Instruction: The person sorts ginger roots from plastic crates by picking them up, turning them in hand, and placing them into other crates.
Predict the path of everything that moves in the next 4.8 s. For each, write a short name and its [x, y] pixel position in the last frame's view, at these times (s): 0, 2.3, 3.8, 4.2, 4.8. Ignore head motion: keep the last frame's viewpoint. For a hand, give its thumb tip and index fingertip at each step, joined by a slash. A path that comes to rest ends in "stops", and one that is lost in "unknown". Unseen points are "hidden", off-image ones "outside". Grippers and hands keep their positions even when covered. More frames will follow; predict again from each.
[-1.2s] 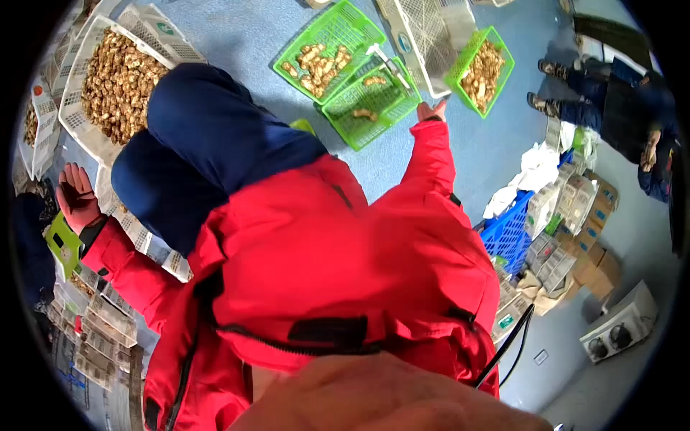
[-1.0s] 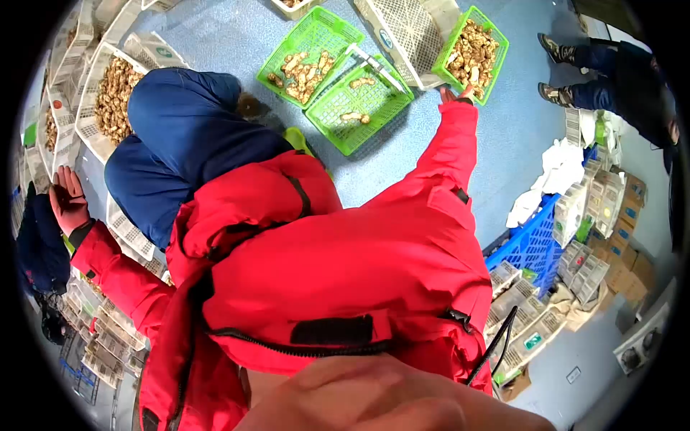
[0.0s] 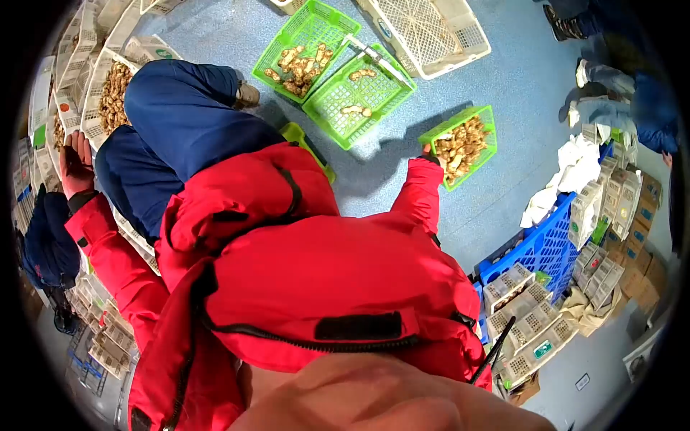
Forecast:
small green basket of ginger: [461, 147] hidden [320, 94] stops
empty white plastic crate: [425, 28] [211, 27] [202, 23] stops
left hand: [64, 149]/[71, 136] [107, 238]/[110, 229] [138, 212]/[141, 207] [146, 214]/[147, 207] [147, 213]/[152, 204]
right hand: [428, 145]/[434, 152] [212, 95]/[218, 79] [151, 87]/[158, 73] stops

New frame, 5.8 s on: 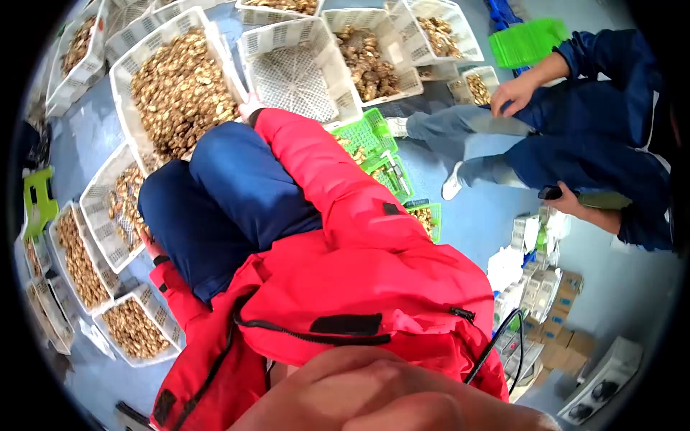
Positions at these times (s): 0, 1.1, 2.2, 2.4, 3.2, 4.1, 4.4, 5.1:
large white crate full of ginger: [181, 92] [181, 92] [181, 92] [181, 92] [181, 92] [172, 108] [173, 97] [174, 121]
left hand: [143, 228]/[143, 221] [126, 121]/[140, 115] [126, 128]/[145, 112] [123, 128]/[146, 110] [123, 200]/[139, 189] [144, 161]/[143, 161] [136, 155]/[133, 154] [143, 170]/[150, 169]
right hand: [240, 107]/[248, 96] [148, 110]/[132, 119] [147, 115]/[134, 127] [148, 112]/[134, 123] [261, 83]/[261, 85] [231, 87]/[237, 84] [233, 72]/[244, 69] [180, 96]/[176, 74]

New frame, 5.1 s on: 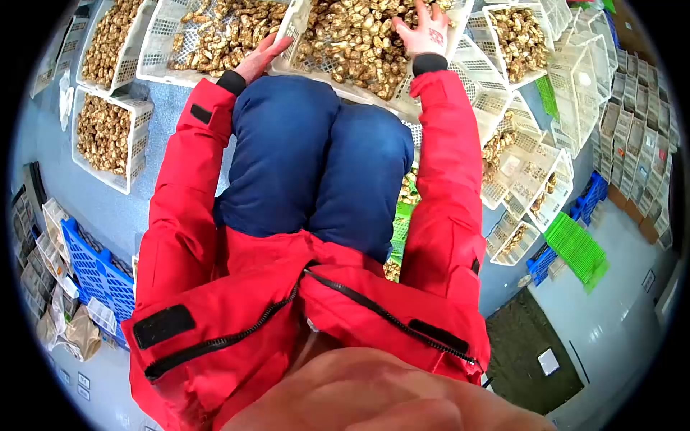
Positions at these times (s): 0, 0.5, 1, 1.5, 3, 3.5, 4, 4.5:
left hand: [283, 38]/[284, 35] outside [267, 16]/[293, 19] [294, 28]/[317, 36] [305, 39]/[319, 34] [298, 42]/[309, 37] [291, 25]/[315, 26] [298, 29]/[316, 28]
right hand: [397, 25]/[419, 5] [399, 73]/[397, 63] [395, 53]/[409, 44] [392, 60]/[391, 41] [361, 70]/[356, 52] [413, 21]/[411, 11] [377, 7]/outside [364, 46]/[364, 37]

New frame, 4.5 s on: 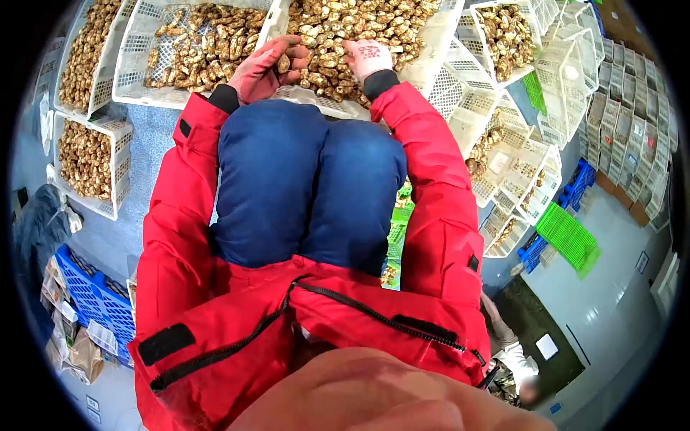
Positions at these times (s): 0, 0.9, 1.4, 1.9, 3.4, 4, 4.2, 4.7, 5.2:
handful of ginger roots: [284, 62] [284, 63] [283, 64] [284, 63] [284, 64] [265, 55] [259, 53] [244, 47] [237, 66]
small ginger root: hidden hidden hidden hidden [367, 45] [470, 152] [446, 213] hidden hidden
left hand: [280, 44]/[299, 40] [279, 44]/[299, 39] [279, 43]/[299, 40] [283, 42]/[301, 39] [281, 43]/[301, 41] [273, 52]/[283, 36] [262, 48]/[265, 34] [240, 33]/[252, 31] [211, 91]/[221, 61]
right hand: [350, 54]/[350, 43] [384, 28]/[394, 14] [367, 40]/[363, 26] [336, 45]/[337, 32] [382, 39]/[365, 34] [478, 148]/[473, 139] [453, 211]/[447, 210] [395, 276]/[398, 279] [421, 222]/[417, 220]

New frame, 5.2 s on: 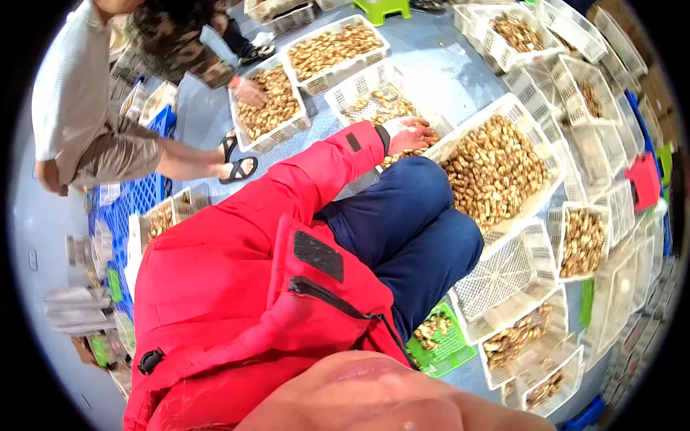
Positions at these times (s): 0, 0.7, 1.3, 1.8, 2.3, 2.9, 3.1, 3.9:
large white crate full of ginger: [494, 172] [494, 172] [486, 178] [495, 171] [510, 172] [482, 185] [484, 179] [484, 179]
handful of ginger roots: [423, 135] [372, 132] hidden hidden hidden hidden [442, 145] [447, 169]
left hand: [404, 135]/[417, 126] [359, 113]/[383, 121] [441, 136]/[441, 136] [455, 133]/[451, 135] [459, 126]/[453, 128] [444, 128]/[445, 127] [447, 132]/[452, 137] [457, 160]/[461, 167]
right hand: [438, 358]/[435, 355] [487, 329]/[487, 326] [522, 216]/[531, 224] [527, 210]/[527, 217] [545, 214]/[545, 219] [530, 198]/[540, 201] [490, 165]/[494, 163] [504, 179]/[507, 172]

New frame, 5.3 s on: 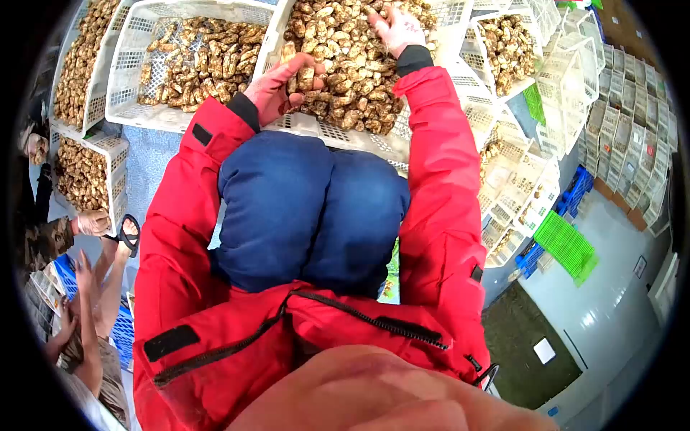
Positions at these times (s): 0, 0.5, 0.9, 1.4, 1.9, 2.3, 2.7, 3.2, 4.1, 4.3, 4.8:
handful of ginger roots: [303, 79] [301, 72] [297, 71] [282, 80] [282, 73] [279, 81] [281, 89] [285, 88] [296, 93] [299, 91] [312, 91]
small pale ginger root: hidden hidden hidden hidden hidden hidden [378, 5] [385, 11] [315, 58] [321, 67] hidden
left hand: [296, 55]/[311, 62] [282, 46]/[309, 58] [272, 45]/[303, 50] [268, 51]/[287, 55] [268, 45]/[293, 50] [273, 53]/[289, 60] [282, 57]/[299, 69] [280, 59]/[297, 67] [296, 66]/[311, 61] [296, 68]/[305, 61] [326, 67]/[341, 64]
right hand: [368, 18]/[384, 4] outside [375, 24]/[373, 9] outside outside outside [368, 10]/outside [405, 15]/outside [324, 59]/[321, 48] [335, 60]/[329, 54] [345, 88]/[339, 47]

